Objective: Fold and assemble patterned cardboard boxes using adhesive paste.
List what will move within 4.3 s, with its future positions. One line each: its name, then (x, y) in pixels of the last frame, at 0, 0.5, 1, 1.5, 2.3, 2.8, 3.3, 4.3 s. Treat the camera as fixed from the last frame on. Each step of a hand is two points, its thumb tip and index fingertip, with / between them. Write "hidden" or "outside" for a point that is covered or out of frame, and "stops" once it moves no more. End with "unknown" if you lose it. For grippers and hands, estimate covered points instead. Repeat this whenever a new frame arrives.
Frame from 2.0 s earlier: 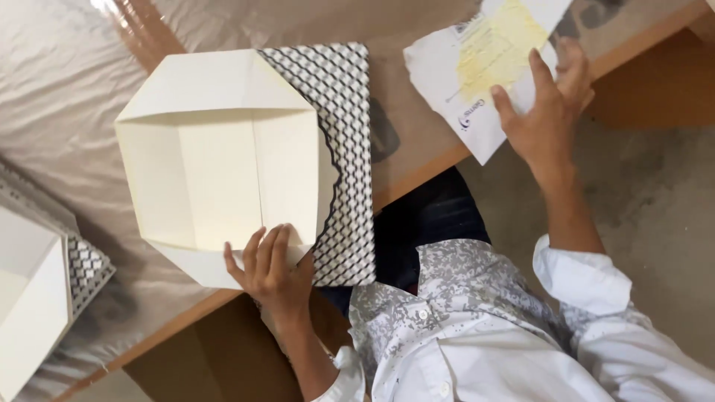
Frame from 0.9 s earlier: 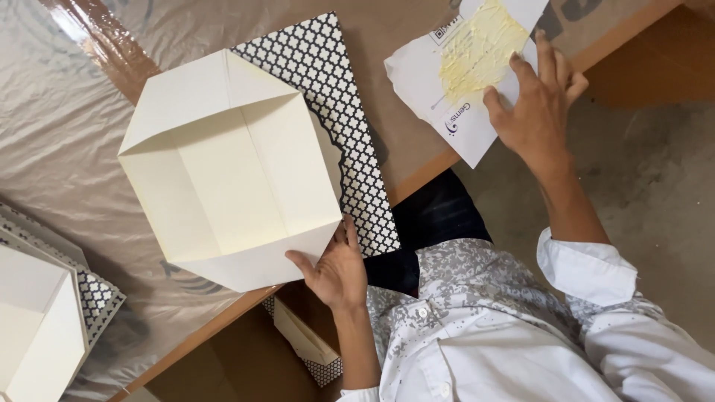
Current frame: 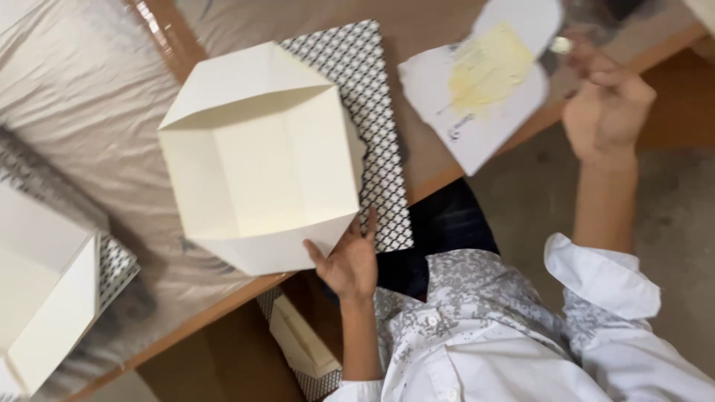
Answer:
cream cardboard box with black-and-white patterned lid: (281, 159) (275, 158) (272, 159) (272, 157) (271, 154) stops
white paper sheet smeared with yellow paste: (483, 76) (465, 76) stops
left hand: (304, 243)/(321, 204) (312, 234)/(317, 205) (321, 226)/(324, 206) (320, 225)/(330, 204) (319, 225)/(326, 203) (316, 225)/(327, 204) stops
right hand: (606, 78)/(574, 53) (508, 125)/(482, 92) (363, 131)/(324, 101) (369, 119)/(328, 95) (380, 164)/(345, 158) (389, 198)/(351, 199) (379, 219)/(354, 206) (358, 208)/(345, 184)

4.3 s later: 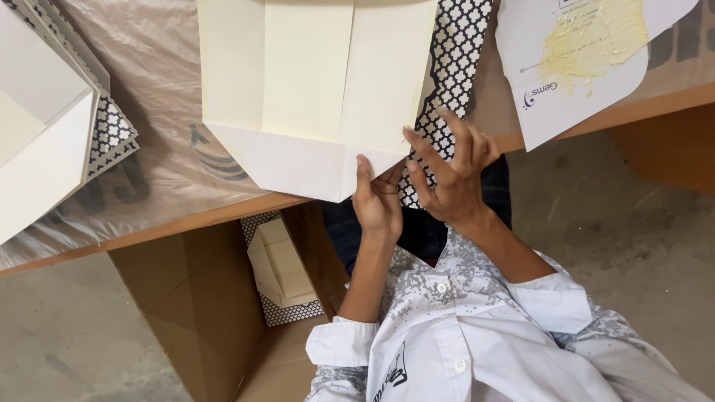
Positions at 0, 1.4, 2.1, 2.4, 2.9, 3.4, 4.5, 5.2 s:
cream cardboard box with black-and-white patterned lid: (328, 69) (330, 71) (325, 70) (334, 70) (330, 70) (332, 68) (347, 77) (344, 78)
white paper sheet smeared with yellow paste: (585, 45) (585, 45) (585, 45) (585, 45) (585, 45) (585, 45) (585, 45) (580, 60)
right hand: (412, 160)/(407, 130) (416, 101)/(421, 68) (403, 135)/(406, 115) (420, 97)/(428, 60) (416, 123)/(419, 98) (421, 139)/(408, 112) (528, 126)/(537, 99) (581, 74)/(599, 42)

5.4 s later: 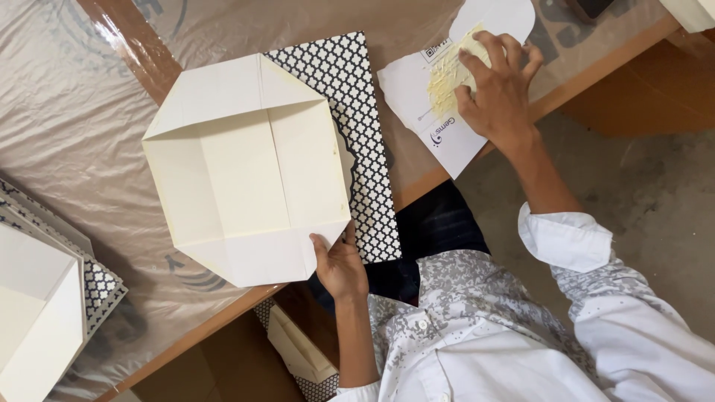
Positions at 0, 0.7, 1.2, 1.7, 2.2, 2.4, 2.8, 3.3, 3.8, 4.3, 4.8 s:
cream cardboard box with black-and-white patterned lid: (266, 168) (272, 167) (274, 159) (268, 157) (261, 153) (260, 153) (263, 152) (269, 149) (241, 157) (264, 149) (259, 155)
white paper sheet smeared with yellow paste: (454, 78) (454, 81) (436, 91) (425, 93) (425, 93) (425, 93) (425, 93) (437, 82) (437, 81) (456, 83) (448, 83)
left hand: (309, 238)/(312, 216) (312, 234)/(312, 212) (317, 222)/(317, 199) (312, 217)/(318, 193) (306, 217)/(315, 193) (306, 218)/(314, 193) (307, 217)/(314, 193) (309, 219)/(310, 196) (299, 225)/(302, 197) (378, 231)/(392, 204) (327, 231)/(332, 212)
right hand: (465, 89)/(464, 61) (454, 110)/(454, 92) (448, 100)/(425, 78) (359, 182)/(336, 166) (369, 196)/(340, 189) (369, 193)/(340, 190) (363, 171)/(329, 160) (448, 98)/(446, 62) (478, 108)/(496, 67) (474, 112)/(495, 80) (472, 129)/(482, 101)

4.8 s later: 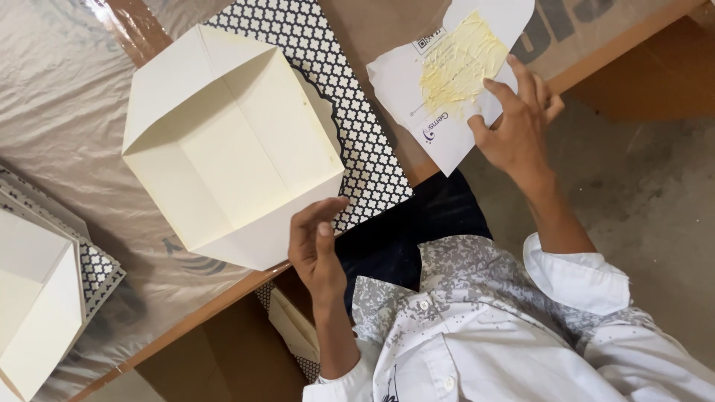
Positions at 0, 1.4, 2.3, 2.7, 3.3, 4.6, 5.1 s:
cream cardboard box with black-and-white patterned lid: (255, 143) (239, 141) (238, 140) (233, 138) (241, 139) (237, 144) (233, 142)
white paper sheet smeared with yellow paste: (454, 69) (410, 77) stops
left hand: (325, 222)/(330, 203) (311, 184)/(304, 193) (303, 182)/(303, 195) (299, 178)/(304, 192) (306, 170)/(310, 190) (306, 172)/(311, 187) (300, 173)/(306, 185)
right hand: (477, 118)/(488, 89) (378, 169)/(362, 133) (372, 175)/(346, 167) (370, 202)/(352, 198) (367, 163)/(344, 154) (372, 156)/(334, 137) (380, 202)/(353, 203)

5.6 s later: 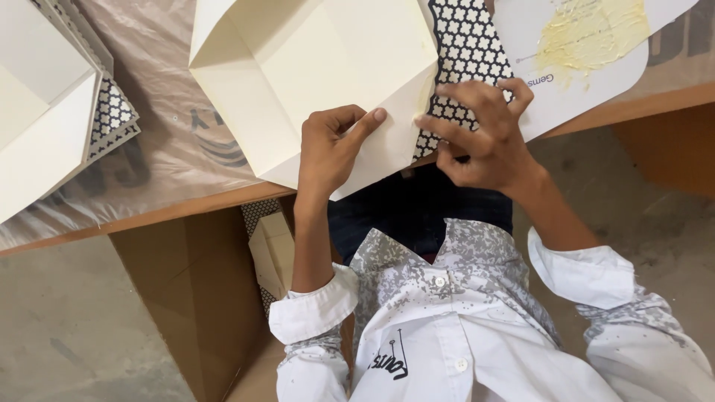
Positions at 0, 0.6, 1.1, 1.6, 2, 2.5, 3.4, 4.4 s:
cream cardboard box with black-and-white patterned lid: (333, 50) (330, 47) (307, 62) (297, 66) (303, 63) (317, 64) (321, 58) (321, 58)
left hand: (382, 111)/(377, 131) (377, 103)/(374, 118) (367, 37)/(384, 34) (231, 127)/(209, 117) (209, 100)/(179, 78) (243, 120)/(206, 102) (437, 138)/(440, 127) (245, 181)/(214, 171)
right hand: (445, 139)/(418, 123) (429, 183)/(406, 163) (455, 153)/(527, 103) (492, 140)/(562, 100) (559, 106)/(612, 86) (615, 110)/(627, 99) (595, 141)/(541, 74) (496, 134)/(549, 89)

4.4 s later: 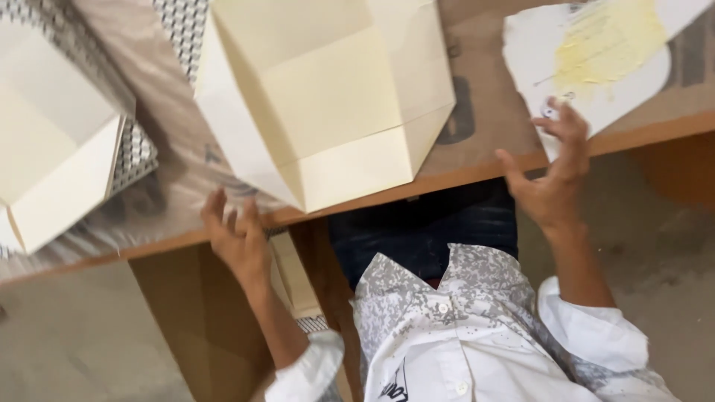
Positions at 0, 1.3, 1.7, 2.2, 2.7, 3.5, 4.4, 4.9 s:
cream cardboard box with black-and-white patterned lid: (324, 87) (306, 92) (312, 93) (330, 92) (340, 96) (311, 84) (304, 80) (322, 78)
left hand: (251, 200)/(219, 191) (332, 163)/(323, 138) (321, 165)/(317, 135) (302, 175)/(271, 140) (315, 206)/(277, 141) (298, 146)/(240, 127) (303, 143)/(231, 126) (308, 120)/(228, 96)
right hand: (500, 152)/(552, 110) (341, 126)/(277, 49) (352, 126)/(309, 70) (422, 189)/(412, 122) (436, 167)/(416, 105) (347, 86)/(381, 58) (365, 72)/(369, 36) (381, 92)/(395, 28)

